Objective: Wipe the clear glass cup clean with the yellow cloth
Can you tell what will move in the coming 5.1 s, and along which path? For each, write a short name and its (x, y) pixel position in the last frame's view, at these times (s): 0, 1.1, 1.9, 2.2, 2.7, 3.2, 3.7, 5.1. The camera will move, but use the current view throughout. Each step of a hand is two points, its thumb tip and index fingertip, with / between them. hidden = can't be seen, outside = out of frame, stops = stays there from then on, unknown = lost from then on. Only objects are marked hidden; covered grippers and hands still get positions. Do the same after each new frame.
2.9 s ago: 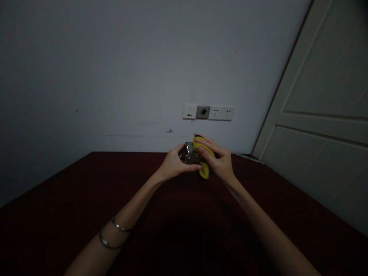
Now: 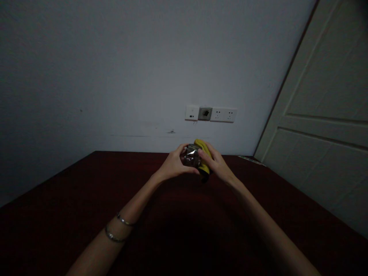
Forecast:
yellow cloth: (204, 157) (191, 157) (205, 159) (202, 158) (197, 156) (205, 157) (202, 158) (182, 146)
left hand: (200, 174)/(194, 146) (195, 167)/(193, 148) (202, 172)/(195, 148) (200, 165)/(194, 147) (199, 167)/(197, 149) (201, 169)/(198, 149) (192, 150)/(198, 153) (177, 138)/(191, 139)
right hand: (197, 151)/(195, 142) (188, 168)/(181, 162) (200, 148)/(196, 144) (198, 150)/(196, 143) (193, 162)/(188, 156) (200, 148)/(199, 141) (203, 143)/(198, 139) (185, 166)/(179, 137)

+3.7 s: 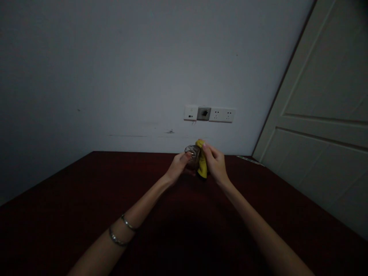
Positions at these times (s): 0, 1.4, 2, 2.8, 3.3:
clear glass cup: (192, 157) hidden (186, 148) (187, 156) (186, 165)
yellow cloth: (202, 159) (182, 149) (188, 148) (208, 157) (224, 163)
left hand: (191, 152)/(197, 155) (177, 141)/(191, 141) (178, 140)/(188, 147) (182, 139)/(201, 151) (180, 144)/(200, 167)
right hand: (202, 145)/(197, 141) (185, 168)/(179, 141) (187, 171)/(172, 155) (209, 183)/(187, 178) (236, 179)/(227, 151)

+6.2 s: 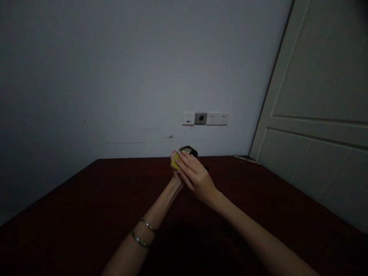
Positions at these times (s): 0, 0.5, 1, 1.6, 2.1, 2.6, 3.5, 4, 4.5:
clear glass cup: hidden hidden hidden (185, 154) (185, 154) (185, 156) (192, 161) (193, 167) (189, 160)
yellow cloth: (179, 160) (180, 162) (182, 159) (180, 161) (180, 162) (182, 164) (199, 162) (193, 155) (201, 164)
right hand: (182, 173)/(175, 159) (181, 173)/(177, 158) (181, 168)/(178, 154) (181, 173)/(176, 159) (182, 173)/(177, 159) (187, 175)/(180, 160) (200, 149)/(194, 150) (197, 163)/(193, 151) (194, 181)/(183, 175)

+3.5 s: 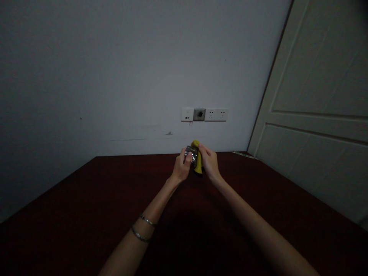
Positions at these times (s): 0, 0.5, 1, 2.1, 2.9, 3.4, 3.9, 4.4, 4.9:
yellow cloth: (198, 157) (193, 150) (201, 159) (206, 164) (202, 168) (195, 180) (208, 161) (202, 156) (201, 156)
left hand: (191, 152)/(194, 153) (187, 148)/(198, 162) (183, 147)/(197, 156) (184, 150)/(194, 165) (180, 147)/(191, 161) unknown
right hand: (200, 144)/(194, 145) (197, 159)/(192, 146) (194, 176)/(183, 171) (208, 179)/(198, 177) (203, 159)/(197, 152) (195, 167)/(192, 162) (209, 149)/(212, 143) (200, 144)/(197, 143) (201, 143)/(190, 146)

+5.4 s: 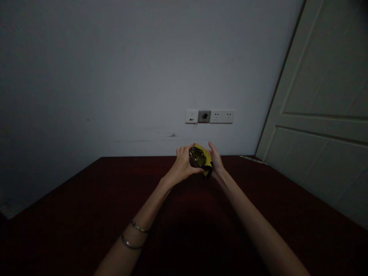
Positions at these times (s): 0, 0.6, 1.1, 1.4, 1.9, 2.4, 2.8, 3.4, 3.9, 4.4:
left hand: (203, 172)/(196, 148) (199, 157)/(191, 150) (203, 169)/(197, 155) (201, 166)/(197, 156) (199, 163)/(193, 149) (200, 169)/(200, 155) (196, 161)/(188, 151) (201, 166)/(198, 154) (195, 159)/(188, 151) (201, 161)/(198, 153)

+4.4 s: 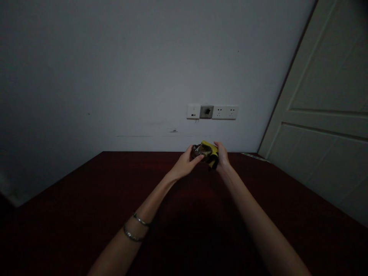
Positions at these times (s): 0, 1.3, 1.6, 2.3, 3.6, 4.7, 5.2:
clear glass cup: (201, 151) (201, 150) (197, 149) (202, 149) (201, 149) (202, 151) (194, 147)
left hand: (204, 156)/(200, 148) (204, 156)/(199, 145) (201, 153)/(196, 145) (203, 154)/(197, 146) (202, 156)/(198, 145) (208, 159)/(199, 143) (201, 154)/(189, 142)

